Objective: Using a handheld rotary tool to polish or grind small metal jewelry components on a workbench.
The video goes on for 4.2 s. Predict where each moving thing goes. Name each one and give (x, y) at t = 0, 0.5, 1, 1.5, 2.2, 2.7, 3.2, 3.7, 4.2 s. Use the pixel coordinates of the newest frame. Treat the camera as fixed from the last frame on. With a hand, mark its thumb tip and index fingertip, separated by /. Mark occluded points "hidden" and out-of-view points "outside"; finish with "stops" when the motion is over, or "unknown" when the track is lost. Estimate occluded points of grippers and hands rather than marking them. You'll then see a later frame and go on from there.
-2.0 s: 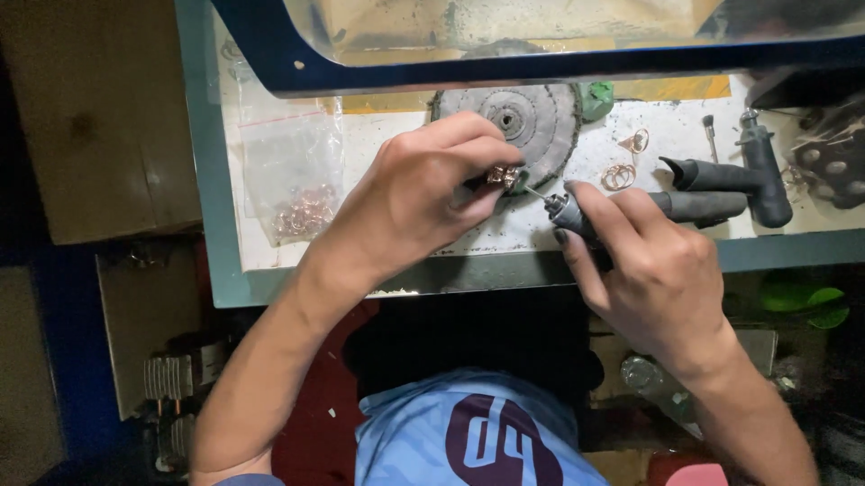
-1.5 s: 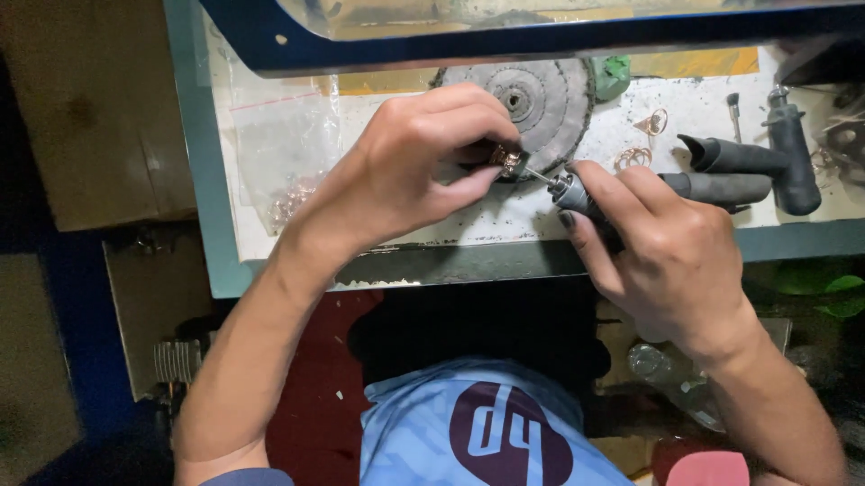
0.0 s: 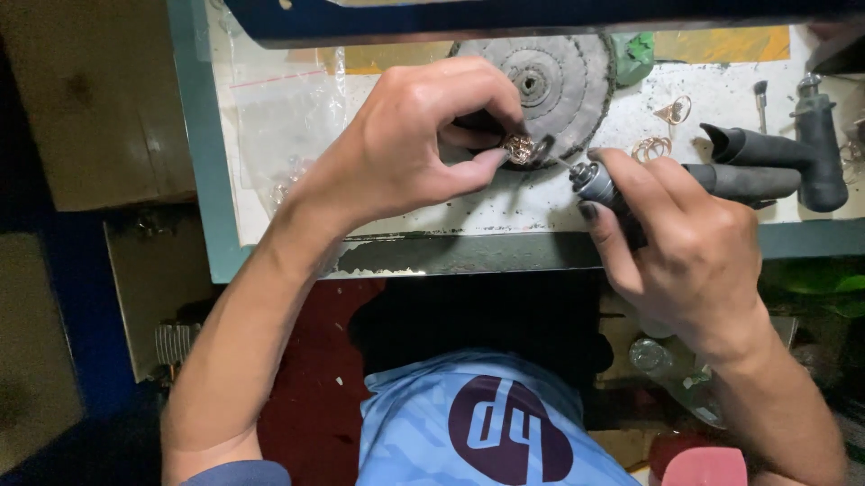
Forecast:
rotary tool handpiece: (601, 189) (590, 190) (587, 190) (685, 145) (691, 109) (578, 184) (572, 189) (564, 193) (567, 186)
bunch of rose-gold rings: (519, 149) (515, 147) (513, 149) (512, 144) (509, 144) (513, 138) (510, 137) (512, 130) (506, 140)
left hand: (500, 142)/(511, 130) (483, 144)/(473, 143) (484, 149)/(471, 146) (514, 164)/(530, 136) (513, 157)/(521, 137) (496, 135)/(523, 118) (492, 132)/(513, 131) (494, 129)/(513, 113) (490, 138)/(509, 127)
right hand: (597, 201)/(601, 153) (586, 202)/(590, 155) (586, 202)/(586, 155) (668, 160)/(701, 94) (670, 123)/(717, 53) (572, 207)/(587, 143) (571, 203)/(579, 146) (563, 206)/(572, 146) (569, 201)/(578, 144)

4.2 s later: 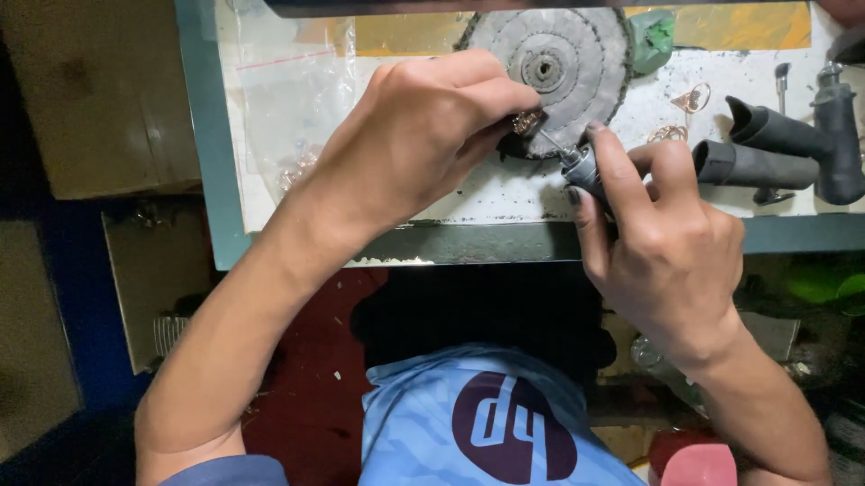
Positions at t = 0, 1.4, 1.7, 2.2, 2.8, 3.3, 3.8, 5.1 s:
rotary tool handpiece: (585, 173) (704, 105) (630, 153) (599, 161) (637, 159) (595, 164) (594, 162) (633, 141)
bunch of rose-gold rings: (527, 123) (536, 120) (526, 114) (522, 112) (536, 106) (535, 98) (532, 105) (529, 97)
left hand: (510, 121)/(531, 108) (530, 131)/(533, 118) (517, 116)/(514, 102) (513, 111)/(504, 110) (474, 97)/(479, 112) (455, 84)/(480, 99) (468, 98)/(473, 95) (529, 61)/(481, 84)
right hand: (586, 189)/(598, 129) (686, 123)/(740, 57) (622, 167)/(646, 93) (601, 179)/(607, 112) (627, 171)/(658, 105) (595, 179)/(601, 117) (598, 180)/(601, 112) (628, 158)/(647, 88)

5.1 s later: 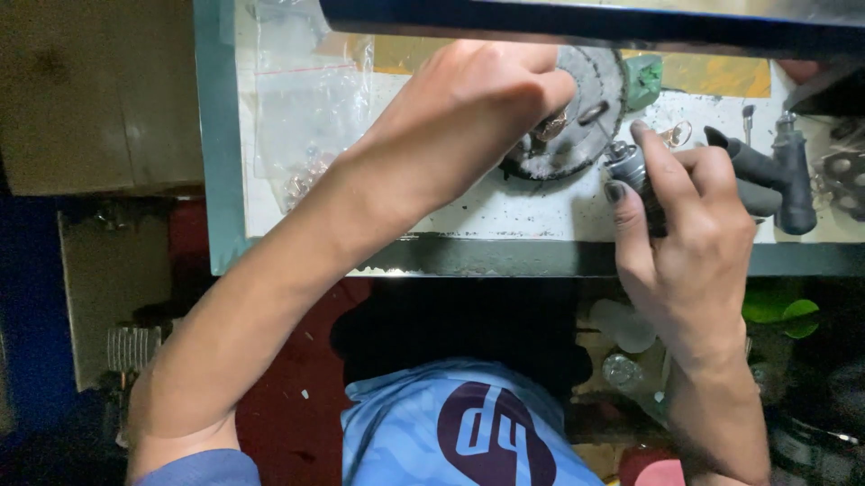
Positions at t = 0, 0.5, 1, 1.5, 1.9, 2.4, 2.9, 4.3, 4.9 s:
rotary tool handpiece: (630, 171) (684, 152) (684, 162) (608, 186) (600, 194) (653, 194) (627, 208) (637, 224) (607, 223)
bunch of rose-gold rings: (550, 126) (560, 128) (571, 130) (559, 128) (556, 134) (569, 158) (561, 153) (561, 166) (559, 170)
left hand: (551, 94)/(507, 111) (578, 107)/(527, 127) (554, 117)/(522, 129) (516, 93)/(540, 119) (522, 111)/(520, 124) (541, 141)/(566, 151) (557, 158)/(550, 164) (553, 181)/(573, 155) (552, 176)/(572, 161)
right hand: (625, 187)/(644, 126) (673, 169)/(708, 112) (670, 171)/(716, 111) (603, 200)/(625, 139) (597, 208)/(613, 147) (644, 203)/(670, 146) (629, 220)/(638, 163) (630, 228)/(651, 180) (603, 235)/(619, 178)

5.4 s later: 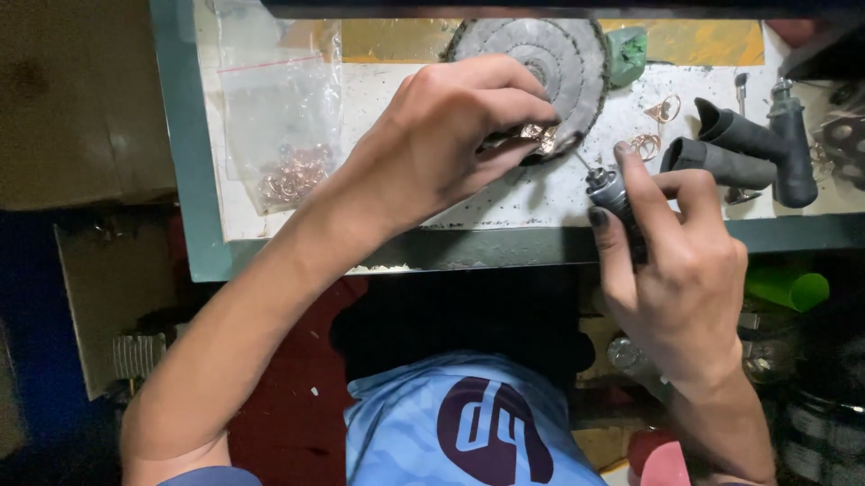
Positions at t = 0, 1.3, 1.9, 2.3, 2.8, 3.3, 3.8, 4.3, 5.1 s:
rotary tool handpiece: (611, 196) (724, 201) (858, 224) (820, 207) outside (841, 235) (799, 159) (829, 248) (834, 259)
bunch of rose-gold rings: (542, 136) (525, 196) (512, 194) (503, 193) (492, 191) stops
blunt black rubber finger sleeve: (719, 165) (719, 165) (719, 165) (811, 171) (820, 183) (769, 169) (718, 66) (767, 137) (717, 150)
tapered black rubber finger sleeve: (739, 134) (739, 134) (739, 134) (739, 134) (739, 134) (739, 134) (726, 126) (720, 201) (700, 220)
left hand: (548, 159)/(558, 121) (515, 197)/(540, 175) (584, 154)/(642, 136) (729, 116)/(727, 147) (740, 189)/(770, 168) (708, 229)/(713, 213) (647, 138)/(682, 105) (691, 194)/(726, 176) (674, 218)/(707, 172)
right hand: (603, 208)/(623, 150) (715, 199)/(735, 155) (807, 206)/(816, 207) (777, 195)/(794, 179) (802, 187)/(836, 246) (763, 196)/(819, 167) (755, 158)/(799, 146) (743, 212)/(778, 206) (746, 213)/(765, 231)

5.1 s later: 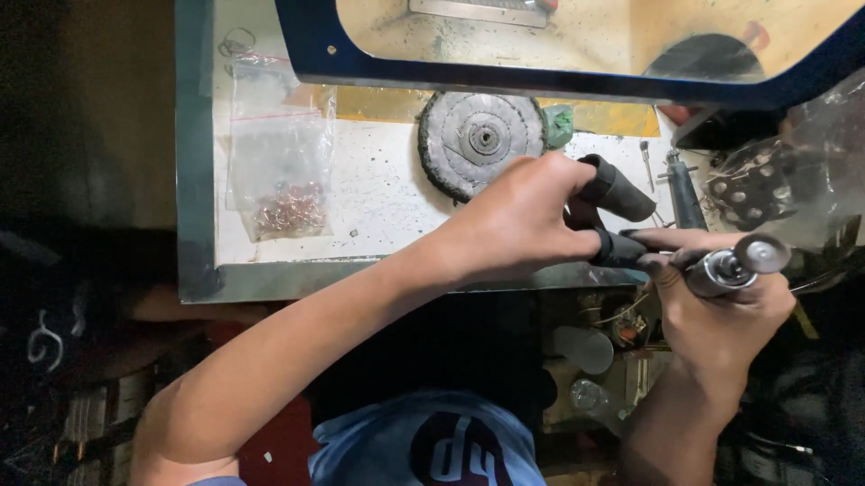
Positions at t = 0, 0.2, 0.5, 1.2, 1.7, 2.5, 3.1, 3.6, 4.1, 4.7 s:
rotary tool handpiece: (714, 274) (712, 282) (710, 319) (620, 220) (606, 208) (573, 225) (526, 189) (624, 188) (592, 174) (594, 172)
blunt black rubber finger sleeve: (619, 190) (620, 201) (609, 229) (449, 160) (439, 160) (418, 180) (485, 179) (476, 181) stops
tapered black rubber finger sleeve: (622, 250) (615, 258) (599, 283) (443, 213) (435, 204) (428, 232) (479, 215) (483, 215) (477, 216) (474, 215)
left hand: (599, 245)/(621, 211) (606, 257)/(620, 222) (618, 290)/(644, 244) (441, 234)/(462, 154) (412, 198)/(397, 170) (397, 217)/(374, 213) (463, 187)/(477, 211) (452, 214)/(455, 233) (456, 217)/(457, 227) (454, 226)/(431, 234)
right hand: (651, 241)/(667, 256) (648, 256)/(668, 254) (631, 276)/(659, 301) (590, 206)/(613, 195) (586, 192)/(611, 191) (531, 213)/(566, 207) (505, 195)/(530, 155) (617, 194)/(643, 166) (584, 182)/(602, 156) (589, 186)/(606, 147)

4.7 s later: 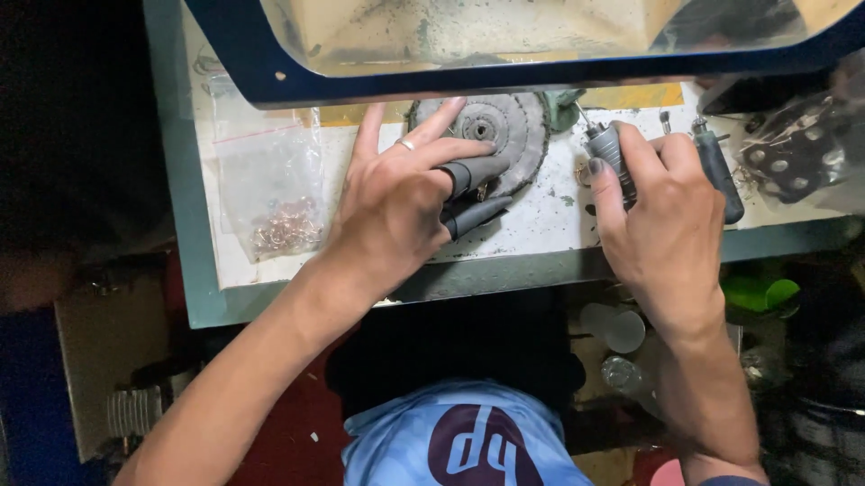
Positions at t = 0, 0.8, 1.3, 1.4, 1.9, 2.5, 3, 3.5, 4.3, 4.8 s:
rotary tool handpiece: (608, 153) (612, 159) (623, 216) (618, 238) (556, 257) (550, 263) (501, 282) (491, 291) (498, 281) (509, 283)
blunt black rubber finger sleeve: (473, 173) (472, 173) (439, 172) (477, 270) (552, 212) (510, 195) (498, 185) (487, 188) (519, 194) (536, 192)
tapered black rubber finger sleeve: (476, 216) (475, 217) (470, 262) (512, 336) (588, 272) (494, 291) (440, 246) (429, 230) (457, 247) (472, 245)
black-handled chuck key: (718, 173) (718, 173) (718, 173) (718, 173) (718, 173) (714, 161) (674, 291) (609, 346) (604, 335) (547, 309)
left hand: (457, 227)/(429, 242) (449, 219)/(437, 239) (481, 237)/(436, 131) (542, 311)/(477, 227) (596, 267)/(598, 239) (496, 279)/(555, 248) (462, 270)/(521, 311) (456, 247)/(511, 299) (478, 265)/(523, 297) (479, 234)/(524, 294)
right hand: (603, 169)/(621, 123) (609, 173)/(628, 126) (612, 231)/(636, 183) (604, 250)/(639, 195) (674, 279)/(737, 215) (716, 173)/(733, 139) (622, 288)/(644, 278) (556, 331)/(596, 345) (599, 342)/(603, 305) (580, 326)/(549, 287)

